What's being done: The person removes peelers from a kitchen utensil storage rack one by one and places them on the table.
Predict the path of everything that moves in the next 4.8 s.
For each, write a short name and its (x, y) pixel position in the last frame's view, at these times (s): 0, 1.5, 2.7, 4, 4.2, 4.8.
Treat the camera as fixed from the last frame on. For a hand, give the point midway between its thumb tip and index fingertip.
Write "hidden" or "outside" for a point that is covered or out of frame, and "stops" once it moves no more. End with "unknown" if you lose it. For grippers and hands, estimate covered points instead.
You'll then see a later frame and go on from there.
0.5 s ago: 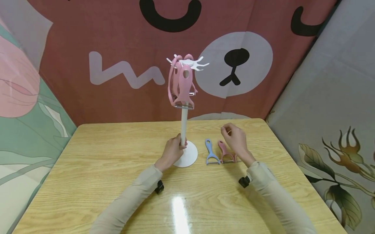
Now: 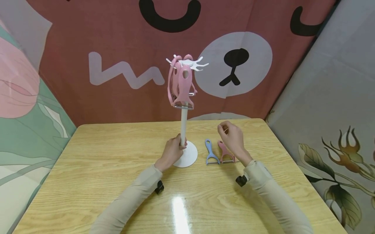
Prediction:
right hand: (221, 126) (211, 120) (209, 117) (203, 107) (200, 105) (191, 100)

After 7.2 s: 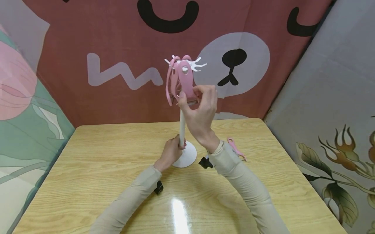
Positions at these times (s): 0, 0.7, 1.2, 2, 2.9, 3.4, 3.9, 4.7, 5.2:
pink peeler: (186, 83) (186, 83) (190, 85) (196, 90) (201, 94) (206, 98) (208, 100) (210, 104) (216, 106)
right hand: (189, 91) (190, 92) (193, 94) (200, 97) (205, 101) (209, 104) (212, 106) (214, 108) (220, 110)

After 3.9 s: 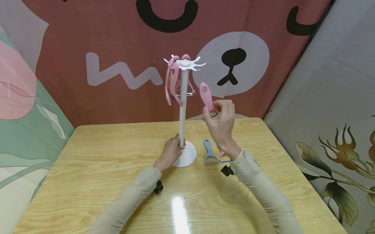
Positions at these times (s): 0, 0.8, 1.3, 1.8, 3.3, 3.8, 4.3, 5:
pink peeler: (207, 100) (210, 103) (216, 106) (220, 109) (230, 114) (230, 117) (232, 119) (235, 127)
right hand: (211, 105) (214, 108) (219, 110) (223, 113) (233, 117) (233, 119) (234, 122) (237, 129)

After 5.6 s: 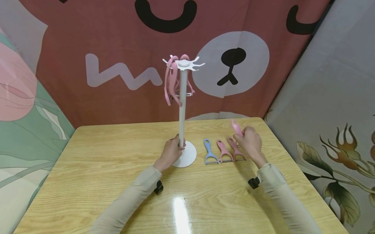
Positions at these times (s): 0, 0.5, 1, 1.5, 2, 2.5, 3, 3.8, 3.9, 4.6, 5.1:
pink peeler: (239, 133) (243, 137) (247, 141) (249, 144) (249, 145) (248, 145) (247, 146) (252, 151) stops
right hand: (241, 136) (246, 139) (250, 142) (251, 148) (252, 150) (252, 150) (252, 149) (248, 146) (247, 146) (243, 144) (238, 144)

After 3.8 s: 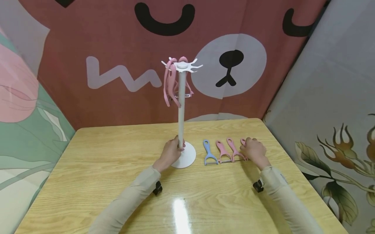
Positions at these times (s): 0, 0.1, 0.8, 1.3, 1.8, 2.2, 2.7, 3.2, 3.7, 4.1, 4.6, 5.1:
left hand: (185, 147) (185, 146) (184, 143) (180, 144) (178, 142) (176, 142) (174, 140) (172, 138) (169, 134) (167, 130) (166, 125) (163, 120)
right hand: (246, 147) (246, 147) (242, 145) (237, 144) (232, 143) (231, 142) (227, 141) (221, 139) (217, 139) (212, 137) (205, 132) (196, 130)

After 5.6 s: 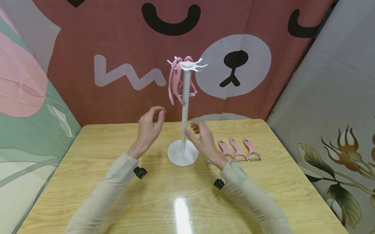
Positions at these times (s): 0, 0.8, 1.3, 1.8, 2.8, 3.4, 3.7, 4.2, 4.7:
left hand: (165, 111) (163, 109) (164, 108) (163, 107) (162, 108) (162, 105) (163, 103) (167, 93) (171, 87)
right hand: (190, 128) (182, 125) (180, 123) (182, 124) (182, 126) stops

